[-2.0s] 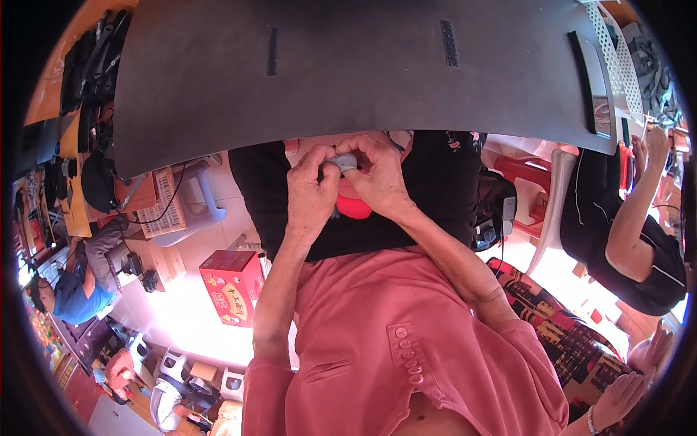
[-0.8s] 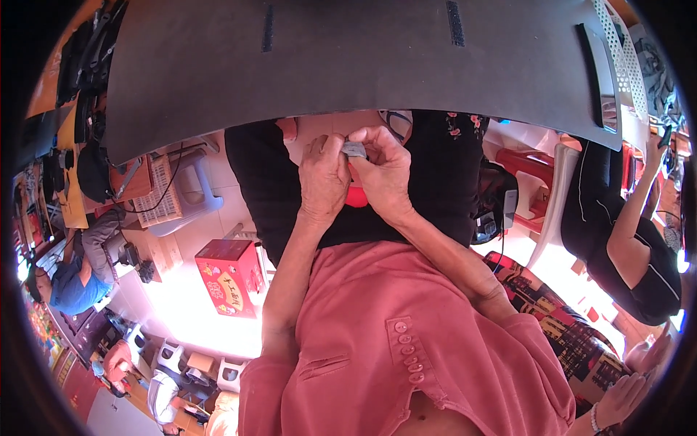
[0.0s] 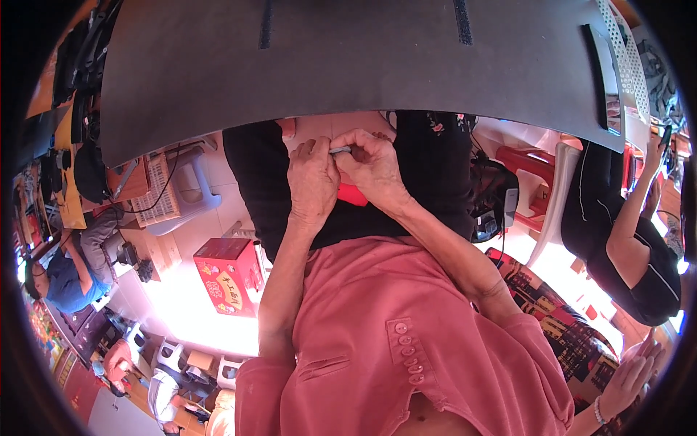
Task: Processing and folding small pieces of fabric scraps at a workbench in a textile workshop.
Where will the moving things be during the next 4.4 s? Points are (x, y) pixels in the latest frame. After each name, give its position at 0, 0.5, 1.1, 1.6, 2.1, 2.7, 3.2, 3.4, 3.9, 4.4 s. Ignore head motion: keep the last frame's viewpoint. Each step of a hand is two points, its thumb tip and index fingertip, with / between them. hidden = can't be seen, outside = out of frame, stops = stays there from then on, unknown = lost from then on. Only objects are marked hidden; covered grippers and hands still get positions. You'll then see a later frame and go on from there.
small gray and teal fabric piece: (341, 149) (339, 157) (333, 152) (334, 153) (327, 159) (337, 144) (329, 138) (335, 169) (332, 152) (329, 152)
left hand: (327, 154)/(326, 149) (328, 156)/(331, 156) (316, 148)/(323, 142) (325, 149)/(326, 144) (323, 155)/(327, 142) (310, 152)/(311, 142) (314, 153)/(317, 140) (326, 158)/(328, 145) (325, 153)/(325, 145) (329, 164)/(328, 150)
right hand: (339, 154)/(333, 149) (347, 156)/(346, 143) (347, 148)/(351, 142) (340, 150)/(339, 140) (340, 155)/(341, 140) (349, 142)/(344, 134) (333, 147)/(339, 129) (336, 145)/(340, 135) (336, 153)/(333, 139) (335, 140)/(339, 128)

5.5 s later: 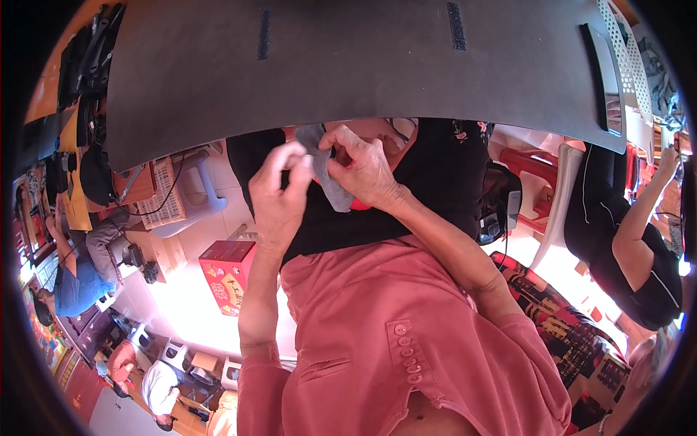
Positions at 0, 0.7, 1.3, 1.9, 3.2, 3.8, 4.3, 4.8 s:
small gray and teal fabric piece: (322, 166) (316, 146) (335, 160) (326, 167) (339, 156) (336, 152) (338, 150) (344, 157)
left hand: (305, 161)/(301, 151) (333, 174)/(330, 176) (316, 144)/(324, 153) (317, 162)/(315, 165) (328, 158)/(333, 167) (323, 145)/(334, 146) (340, 163)/(334, 161) (340, 177)/(341, 179)
right hand: (330, 161)/(328, 147) (327, 149)/(320, 128) (329, 150)/(331, 126) (332, 141)/(319, 132) (339, 149)/(338, 134) (337, 146)/(341, 136) (341, 146)/(343, 133) (334, 145)/(339, 135)

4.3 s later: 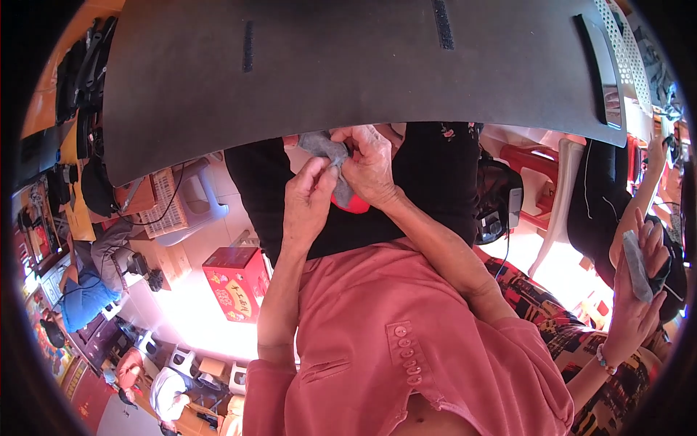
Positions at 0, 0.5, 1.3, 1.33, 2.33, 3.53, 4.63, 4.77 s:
small gray and teal fabric piece: (332, 156) (339, 162) (329, 172) (329, 172) (335, 156) (333, 165) (349, 146) (347, 152)
left hand: (335, 169)/(329, 166) (335, 182)/(336, 185) (306, 154)/(313, 157) (306, 156)/(313, 159) (337, 177)/(334, 182) (308, 153)/(322, 147) (339, 155)/(341, 146) (333, 153)/(334, 147)
right hand: (336, 151)/(336, 138) (329, 151)/(333, 141) (318, 165)/(324, 151) (317, 166)/(324, 149) (339, 155)/(337, 137) (320, 169)/(319, 139) (354, 152)/(352, 133) (350, 157)/(350, 143)

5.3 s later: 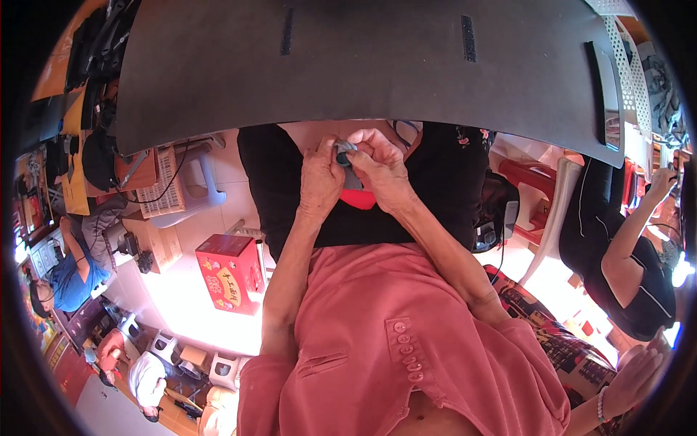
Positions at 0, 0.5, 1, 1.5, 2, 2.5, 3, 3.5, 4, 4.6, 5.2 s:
small gray and teal fabric piece: (345, 159) (353, 161) (353, 163) (350, 162) (352, 141) (370, 164) (501, 58) (528, 55) (501, 39) outside outside
left hand: (333, 152)/(336, 141) (336, 148)/(343, 139) (345, 152)/(352, 146) (340, 153)/(348, 143) (338, 149)/(338, 138) (347, 182)/(351, 162) outside (507, 52)/(540, 36) (473, 59)/(491, 39) outside outside
right hand: (350, 153)/(351, 143) (365, 142)/(366, 139) (363, 144)/(368, 138) (364, 145)/(364, 137) (369, 140)/(363, 127) (404, 200)/(393, 164) (525, 56)/(529, 45) (533, 62)/(536, 50) (511, 46)/(517, 28) outside outside

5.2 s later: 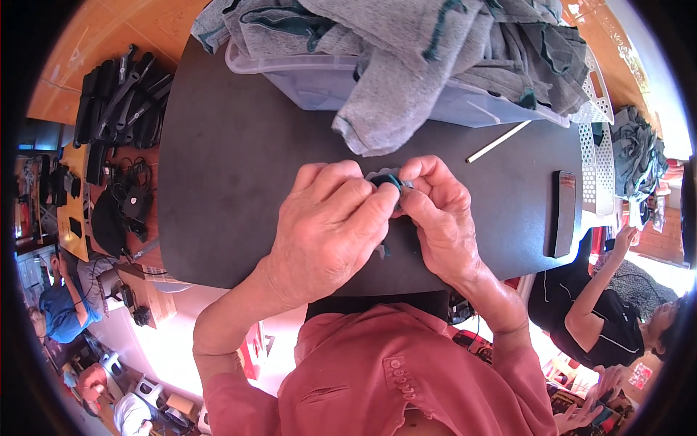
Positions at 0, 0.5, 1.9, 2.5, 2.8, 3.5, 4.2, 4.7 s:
small gray and teal fabric piece: (389, 187) (420, 202) (414, 224) (398, 282) (437, 245) (408, 203) (408, 223) (439, 238)
left hand: (380, 218)/(391, 190) (405, 224)/(421, 215) (406, 212)/(404, 206) (426, 227)/(426, 225) (404, 201)/(414, 193) (396, 233)/(416, 220) (391, 261)/(395, 258) (417, 244)/(419, 219)
right hand: (402, 193)/(401, 176) (430, 204)/(431, 186) (428, 221)/(431, 202) (447, 286)/(424, 269) (463, 225)/(441, 221) (422, 271)/(428, 198) (457, 276)/(436, 184) (482, 249)/(453, 222)

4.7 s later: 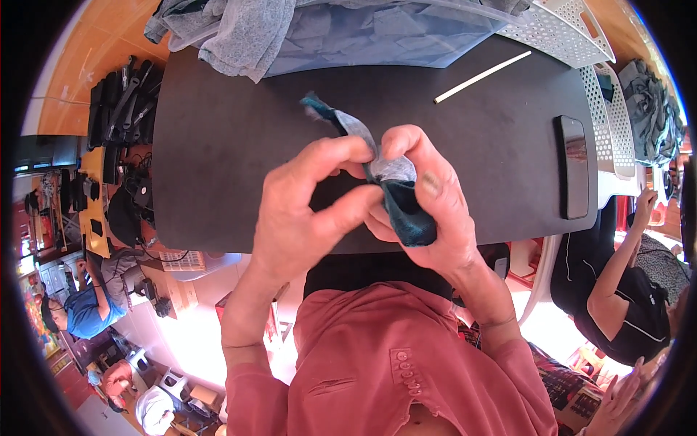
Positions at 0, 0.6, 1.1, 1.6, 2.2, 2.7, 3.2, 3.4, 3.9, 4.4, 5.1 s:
small gray and teal fabric piece: (383, 174) (384, 172) (370, 151) (324, 121) (370, 142) (381, 148) (387, 146) (375, 136) (369, 145) (367, 140) (372, 147)
left hand: (371, 189)/(364, 158) (360, 179)/(366, 169) (345, 151)/(347, 141) (272, 133)/(287, 123) (355, 144)/(359, 128) (367, 154)/(373, 153) (375, 156)/(380, 155) (355, 140)/(356, 133) (350, 146)/(351, 149) stops
right hand: (428, 176)/(392, 151) (396, 173)/(386, 139) (410, 169)/(390, 122) (427, 143)/(418, 112) (390, 173)/(385, 150) (410, 167)/(407, 163) (414, 157)/(409, 157) (411, 158)/(407, 158) (375, 173)/(384, 146) (374, 167)/(393, 146) (386, 161)/(395, 147)

